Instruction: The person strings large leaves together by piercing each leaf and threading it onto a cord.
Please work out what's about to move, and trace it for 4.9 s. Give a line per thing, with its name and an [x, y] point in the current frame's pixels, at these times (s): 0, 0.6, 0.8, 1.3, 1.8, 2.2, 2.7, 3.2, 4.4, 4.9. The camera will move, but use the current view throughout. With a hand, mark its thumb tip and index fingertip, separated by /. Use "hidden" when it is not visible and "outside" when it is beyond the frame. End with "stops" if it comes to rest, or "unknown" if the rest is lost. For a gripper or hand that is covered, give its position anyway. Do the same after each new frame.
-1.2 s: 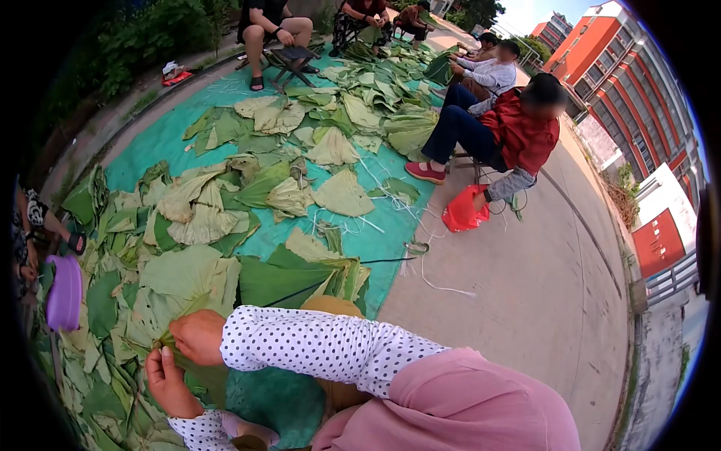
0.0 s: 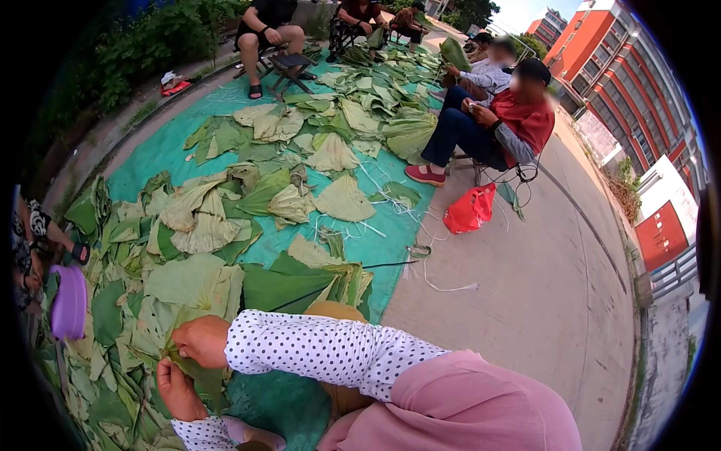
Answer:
dark cord with needle tip: [302, 297] [304, 297] [305, 297] [305, 301] [243, 320] [244, 336] [191, 351] [225, 281] [202, 331] [202, 345]
large folded green leaf: [203, 378] [202, 378] [202, 378] [215, 368] [257, 324] [280, 307] [277, 343] stops
large folded green leaf with pale underside: [186, 281] [186, 281] [186, 281] [186, 281] [186, 281] [186, 281] [186, 281] [186, 281] [181, 334] [225, 359]
left hand: [171, 359]/[175, 356] [172, 360]/[175, 358] [170, 359]/[174, 357] [179, 350]/[184, 350] [172, 354]/[174, 348] [178, 360]/[183, 356] [181, 354]/[185, 352] [196, 320]/[201, 318] [153, 364]/[152, 359] [175, 360]/[180, 355]
right hand: [187, 355]/[188, 347] [187, 356]/[187, 347] [179, 352]/[181, 341] [202, 344]/[195, 333] [300, 286]/[294, 279] [327, 287]/[325, 279] [197, 351]/[200, 347] [215, 288]/[219, 285] [202, 333]/[204, 328] [204, 346]/[207, 340]

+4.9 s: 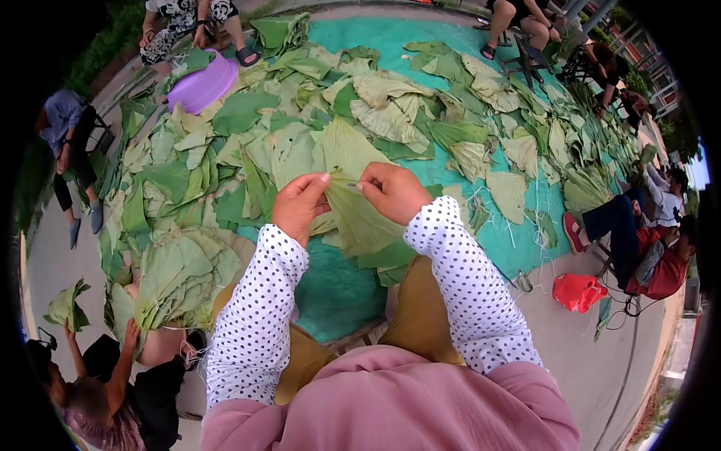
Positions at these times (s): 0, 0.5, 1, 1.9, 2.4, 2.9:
dark cord with needle tip: [360, 186] [354, 185] [346, 189] [345, 190] [394, 191] [420, 213]
large folded green leaf with pale underside: [360, 214] [358, 211] [358, 227] [339, 227] [372, 233] [417, 219]
left hand: [324, 176]/[329, 178] [332, 179]/[337, 180] [336, 183]/[340, 184] [345, 188]/[345, 190] [352, 180]/[353, 181] [346, 183]/[347, 183]
right hand: [363, 188]/[368, 187] [360, 188]/[366, 186] [354, 191]/[360, 189] [357, 188]/[359, 175] [423, 191]/[423, 184] [467, 245]/[474, 240]

